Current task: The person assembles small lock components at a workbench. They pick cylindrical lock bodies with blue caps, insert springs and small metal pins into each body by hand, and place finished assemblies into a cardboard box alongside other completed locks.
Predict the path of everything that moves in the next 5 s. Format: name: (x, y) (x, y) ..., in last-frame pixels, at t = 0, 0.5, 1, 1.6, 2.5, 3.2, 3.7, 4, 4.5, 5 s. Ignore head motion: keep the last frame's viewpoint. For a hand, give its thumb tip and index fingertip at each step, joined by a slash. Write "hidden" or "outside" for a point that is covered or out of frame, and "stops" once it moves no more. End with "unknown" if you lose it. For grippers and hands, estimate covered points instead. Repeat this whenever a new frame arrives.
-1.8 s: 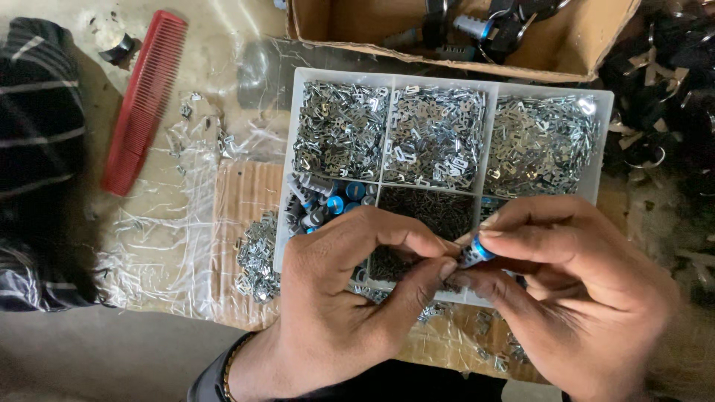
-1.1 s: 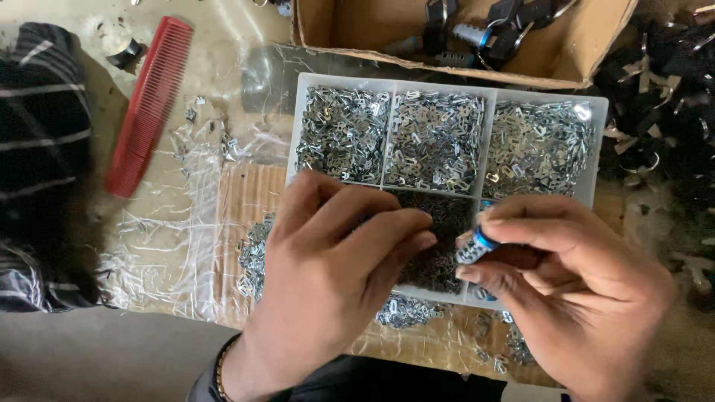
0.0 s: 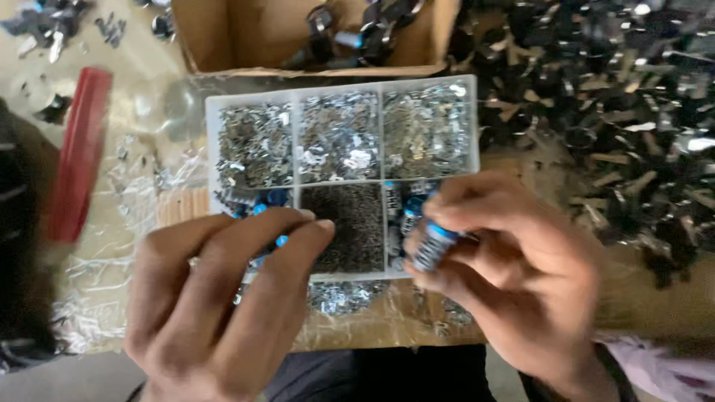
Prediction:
grey lock cylinder with blue cap: (432, 246) (491, 380) (574, 371) (598, 319) outside (404, 379) (391, 378) (407, 382) (418, 373) (453, 401)
pair of black-headed keys on a ring: hidden hidden outside (511, 299) stops
left hand: (278, 253)/(306, 221) (607, 103)/(619, 94) (424, 393)/(417, 397) (442, 344)/(437, 330) (395, 355)/(396, 314) (365, 398)/(362, 378) (306, 334)/(271, 289) (286, 389)/(294, 351) outside/(389, 391) (379, 356)/(383, 320)
right hand: (437, 270)/(451, 214) (496, 371)/(490, 350) (561, 384)/(592, 361) (579, 357)/(613, 333) (486, 397)/(468, 380) (412, 399)/(410, 359) (403, 374)/(391, 340) outside/(418, 358) (431, 401)/(429, 365) (449, 378)/(440, 348)

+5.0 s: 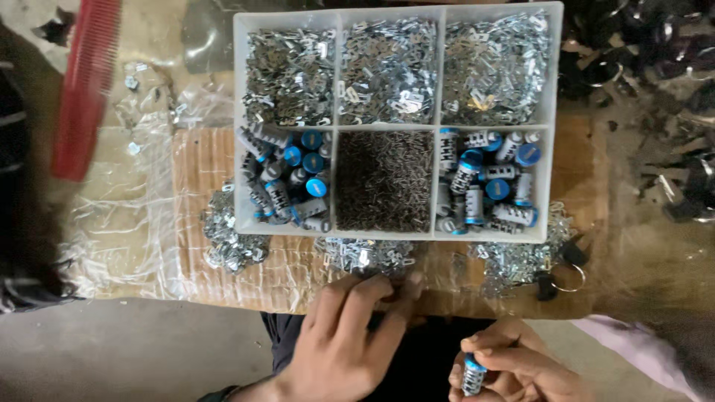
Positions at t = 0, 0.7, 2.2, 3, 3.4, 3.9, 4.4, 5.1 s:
grey lock cylinder with blue cap: (473, 375) (444, 356) (436, 361) (433, 357) (379, 386) (405, 359) (407, 345) (403, 347)
left hand: (402, 324)/(409, 287) (425, 381)/(427, 367) (415, 401)/(424, 381) (417, 381)/(411, 374) (341, 399)/(350, 373) (294, 332)/(288, 294) (272, 310)/(257, 309) (378, 369)/(373, 353)
right hand: (471, 352)/(461, 322) (447, 379)/(451, 336) (444, 388)/(450, 353) (436, 380)/(438, 337) (411, 374)/(402, 360) (431, 361)/(417, 338) (414, 369)/(411, 325) (415, 371)/(416, 332)

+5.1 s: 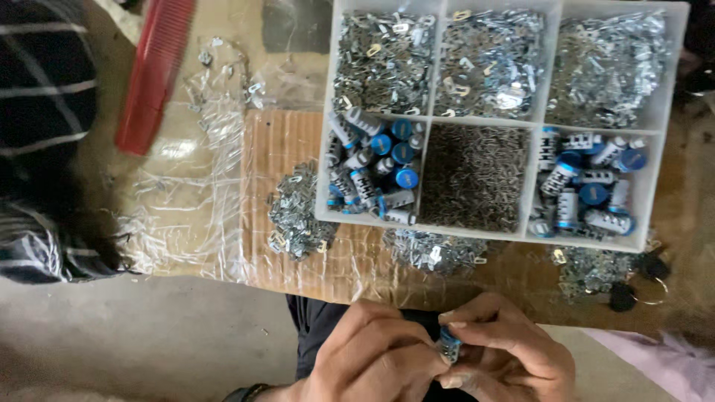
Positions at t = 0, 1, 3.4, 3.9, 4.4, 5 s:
grey lock cylinder with blue cap: (448, 345) (683, 315) hidden (425, 359) (436, 262) outside
pair of black-headed keys on a ring: (639, 283) (660, 271) hidden hidden hidden outside
left hand: (437, 366)/(436, 349) (616, 316)/(622, 293) (412, 355)/(413, 344) (415, 363)/(394, 367) (454, 203)/(465, 181) (489, 186)/(498, 162)
right hand: (459, 370)/(463, 332) (669, 331)/(691, 314) unknown

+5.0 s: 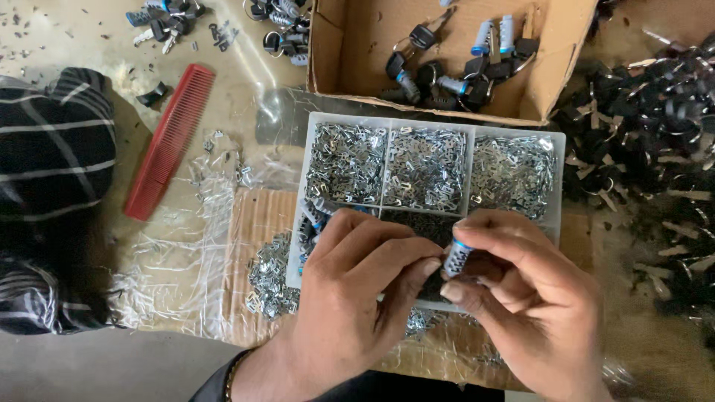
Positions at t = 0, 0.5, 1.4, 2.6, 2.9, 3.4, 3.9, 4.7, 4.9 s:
grey lock cylinder with blue cap: (457, 258) (457, 276) (462, 277) (474, 256) (465, 268) (467, 267) (459, 275) (469, 265) (469, 266)
left hand: (430, 265)/(432, 248) (441, 279)/(438, 262) (433, 288)/(432, 280) (420, 248)/(409, 242) (435, 272)/(429, 250) (442, 271)/(439, 255) (438, 284)/(431, 267) (439, 280)/(443, 262) (437, 283)/(440, 265)
right hand: (461, 287)/(469, 239) (460, 299)/(473, 259) (454, 295)/(469, 263) (466, 281)/(488, 233) (465, 283)/(481, 245) (471, 283)/(484, 247) (466, 293)/(473, 263) (474, 281)/(487, 247) (477, 281)/(485, 244)

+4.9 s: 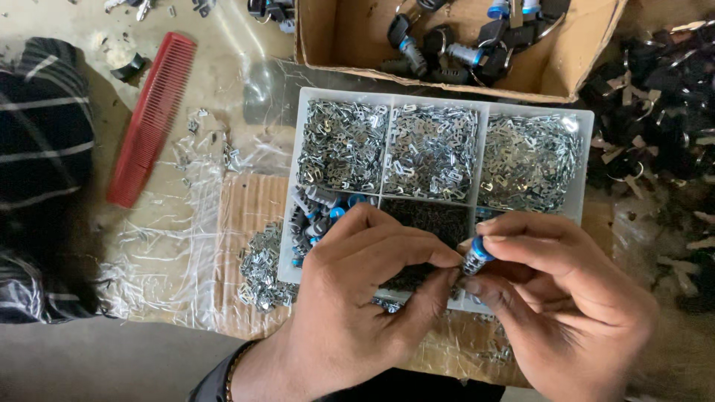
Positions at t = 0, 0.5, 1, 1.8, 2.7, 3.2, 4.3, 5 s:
grey lock cylinder with blue cap: (476, 257) (465, 265) (480, 250) (475, 265) (475, 259) (481, 252) (576, 270) outside
left hand: (441, 277)/(444, 258) (448, 287)/(441, 265) (437, 242)/(420, 244) (462, 282)/(451, 265) (465, 281)/(448, 265) (434, 255)/(427, 224) (452, 337)/(449, 311) outside
right hand: (484, 272)/(495, 234) (471, 273)/(484, 245) (478, 272)/(500, 235) (468, 281)/(492, 256) (471, 275)/(492, 250) (474, 273)/(503, 238) (550, 299)/(595, 255) outside/(563, 399)

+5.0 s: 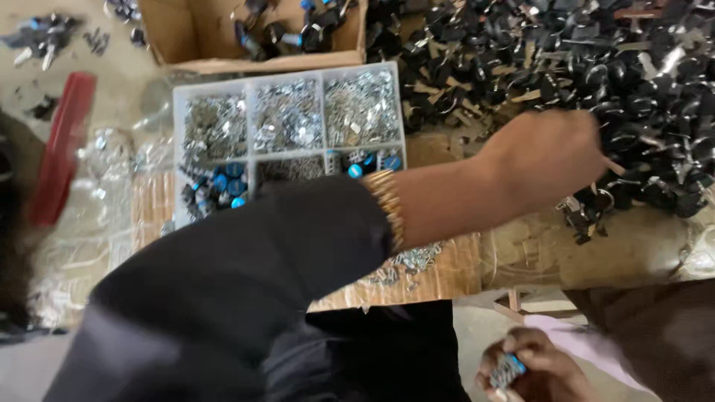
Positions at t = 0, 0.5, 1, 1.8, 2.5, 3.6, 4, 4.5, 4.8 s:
grey lock cylinder with blue cap: (506, 371) (479, 352) (646, 367) (521, 323) (422, 389) (324, 365) (325, 354) (391, 373) (394, 370)
pair of black-headed keys on a ring: (607, 163) (370, 287) (539, 322) (444, 277) stops
left hand: (584, 177)/(566, 166) (358, 319)/(379, 278) (487, 360)/(493, 339) (365, 296)/(363, 263) (325, 341)/(325, 306) (260, 358)/(242, 348) (271, 343)/(243, 313) (237, 323)/(231, 290) (209, 299)/(196, 276)
right hand: (523, 347)/(504, 339) (476, 371)/(500, 340) (595, 377)/(614, 335) (517, 342)/(532, 305) (441, 367)/(426, 356) (338, 388)/(335, 351) (334, 367)/(328, 330) (412, 347)/(401, 341) (411, 341)/(400, 336)

